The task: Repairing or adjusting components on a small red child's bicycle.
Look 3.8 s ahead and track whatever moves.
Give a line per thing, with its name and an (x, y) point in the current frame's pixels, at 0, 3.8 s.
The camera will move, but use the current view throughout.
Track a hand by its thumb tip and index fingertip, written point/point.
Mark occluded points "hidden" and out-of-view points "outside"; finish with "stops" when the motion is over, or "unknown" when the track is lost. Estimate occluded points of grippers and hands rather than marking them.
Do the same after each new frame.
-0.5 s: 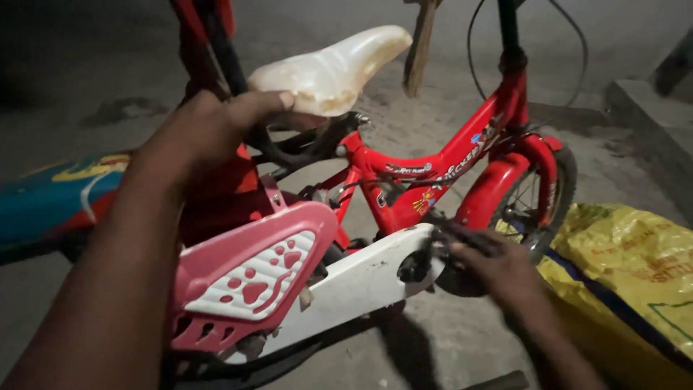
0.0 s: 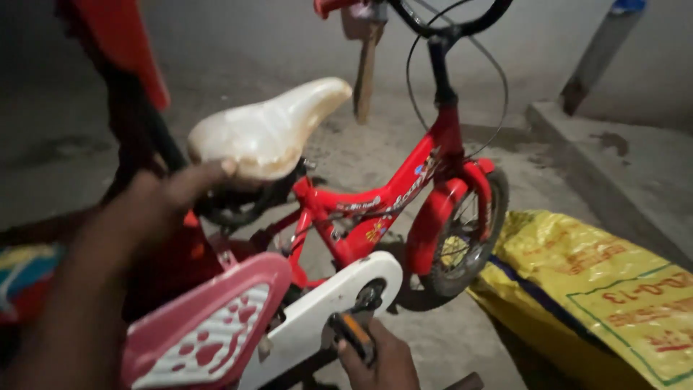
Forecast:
small red child's bicycle: (316, 214) (393, 135)
left hand: (228, 167)/(210, 182) outside
right hand: (343, 343)/(348, 320) outside

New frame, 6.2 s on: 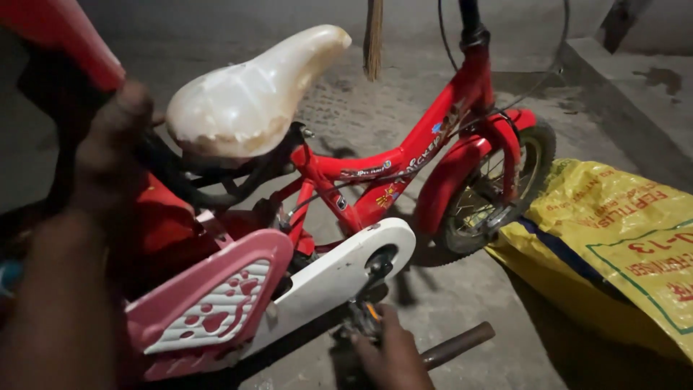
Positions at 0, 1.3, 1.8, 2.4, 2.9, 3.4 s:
small red child's bicycle: (323, 184) (321, 204) (310, 212) (328, 199) (325, 181) (327, 175)
left hand: (129, 100)/(141, 92) (153, 107)/(137, 80) (163, 111)/(148, 99) (146, 104)/(147, 106) (143, 131)/(164, 130) (149, 118)/(187, 129)
right hand: (363, 337)/(380, 305) (365, 309)/(377, 285) (432, 323)/(455, 309) (390, 282)/(384, 273) (393, 276)/(382, 269) (397, 270)/(390, 265)

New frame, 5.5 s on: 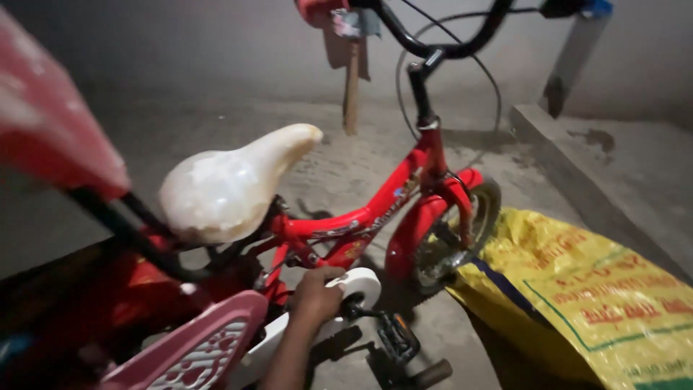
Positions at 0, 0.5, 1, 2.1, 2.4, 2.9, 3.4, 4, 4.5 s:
small red child's bicycle: (295, 241) (301, 247) (302, 244) (309, 242) (307, 243) (306, 240) stops
dark metal multi-spanner tool: hidden hidden hidden (370, 233) (370, 231) (365, 219) (362, 220) (348, 212) (410, 224)
left hand: (341, 287)/(340, 271) (341, 286)/(343, 284) (338, 287)/(342, 273) (342, 288)/(334, 270) (339, 292)/(336, 263) (339, 289)/(335, 267) (333, 291)/(335, 269) (325, 288)/(325, 265) (335, 289)/(332, 269)

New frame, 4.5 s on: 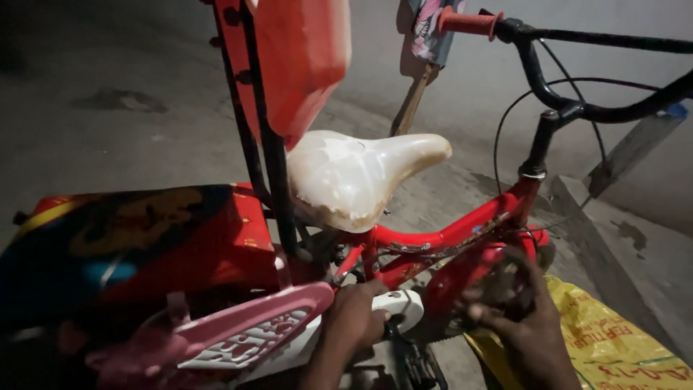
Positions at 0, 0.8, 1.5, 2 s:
dark metal multi-spanner tool: (493, 282) (434, 264) (400, 261) (405, 268)
left hand: (386, 317)/(385, 295) (381, 313)/(384, 290) (377, 300)/(376, 304) (373, 316)/(372, 297)
right hand: (481, 305)/(517, 249) (439, 257)/(455, 259) (406, 252)/(412, 237) (411, 259)/(411, 244)

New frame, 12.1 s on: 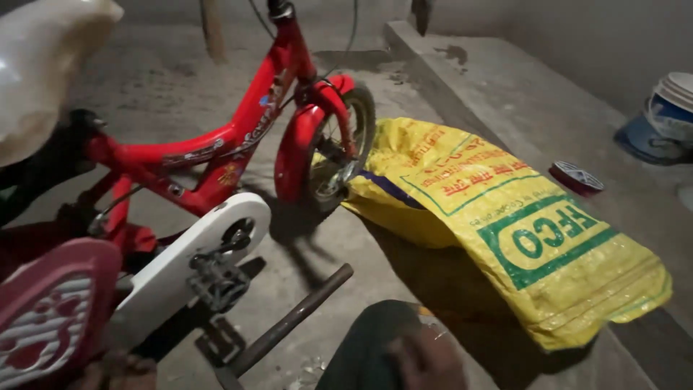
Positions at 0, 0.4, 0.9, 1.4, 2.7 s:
yellow-handled pliers: (430, 323) (383, 297) (324, 265) (119, 361) (121, 361)
left hand: (106, 349)/(119, 351) outside outside (119, 352)/(134, 341) (100, 354)/(114, 350)
right hand: (415, 328)/(422, 316) (428, 309)/(436, 294) (343, 293)/(340, 256) (120, 386)/(138, 342) (131, 384)/(137, 340)

